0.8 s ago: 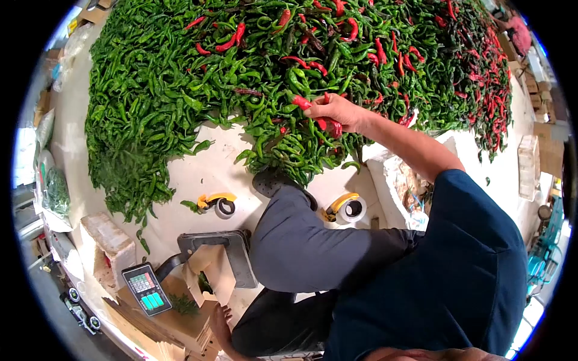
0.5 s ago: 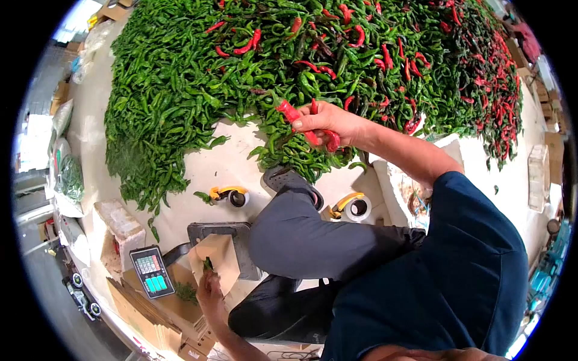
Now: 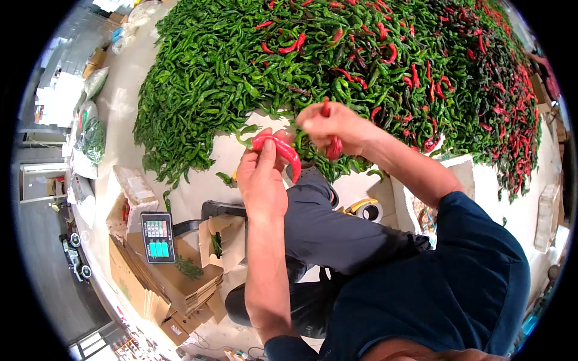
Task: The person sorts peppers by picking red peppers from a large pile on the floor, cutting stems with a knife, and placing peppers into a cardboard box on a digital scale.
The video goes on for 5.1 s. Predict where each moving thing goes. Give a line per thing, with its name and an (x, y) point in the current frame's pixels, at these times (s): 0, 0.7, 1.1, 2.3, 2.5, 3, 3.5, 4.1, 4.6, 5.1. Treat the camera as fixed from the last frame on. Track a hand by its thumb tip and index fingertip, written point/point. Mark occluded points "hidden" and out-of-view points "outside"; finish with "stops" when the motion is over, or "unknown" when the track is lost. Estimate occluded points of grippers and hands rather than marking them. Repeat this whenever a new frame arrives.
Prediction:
small bunch of long red peppers: (281, 149) (284, 164) (285, 150) (274, 159) (272, 164) (259, 172) (272, 154) (275, 153) (278, 152) (280, 147)
handful of red and greenish peppers: hidden hidden hidden hidden hidden (360, 79) (363, 70) (342, 78) (356, 40) (358, 29)
left hand: (270, 143)/(270, 131) (286, 151)/(282, 143) (291, 145)/(282, 133) (277, 151)/(264, 130) (255, 152)/(253, 138) (245, 165)/(246, 152) (265, 150)/(266, 136) (265, 147)/(268, 134) (270, 144)/(271, 132) (273, 142)/(275, 129)
right hand: (304, 125)/(303, 126) (304, 86)/(289, 114) (270, 129)/(273, 100) (435, 203)/(442, 203) (407, 172)/(408, 171) (355, 82)/(357, 79) (359, 81)/(361, 76) (344, 82)/(348, 82) (349, 41)/(356, 40) (350, 32)/(359, 28)

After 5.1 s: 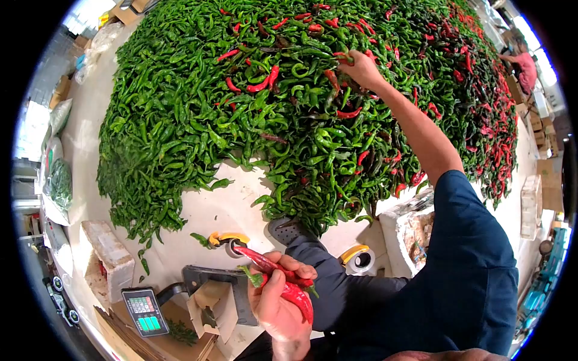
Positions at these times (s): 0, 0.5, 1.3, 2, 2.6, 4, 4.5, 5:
small bunch of long red peppers: (285, 282) (284, 279) (283, 287) (294, 309) (272, 302) (298, 269) (303, 267) (302, 266)
handful of red and greenish peppers: (348, 61) (333, 96) (340, 130) hidden hidden hidden hidden hidden
large handful of red peppers: hidden hidden hidden hidden hidden (367, 55) (369, 61) (420, 85)
left hand: (274, 275)/(272, 253) (275, 275)/(270, 253) (274, 275)/(271, 255) (287, 296)/(280, 275) (259, 290)/(256, 272) (292, 258)/(291, 238) (299, 256)/(295, 237) (296, 251)/(288, 230)
right hand: (339, 67)/(348, 61) (326, 90)/(336, 87) (336, 122)/(318, 115) (418, 218)/(417, 218) (347, 126)/(349, 126) (368, 62)/(373, 52) (365, 70)/(372, 61) (420, 91)/(409, 84)

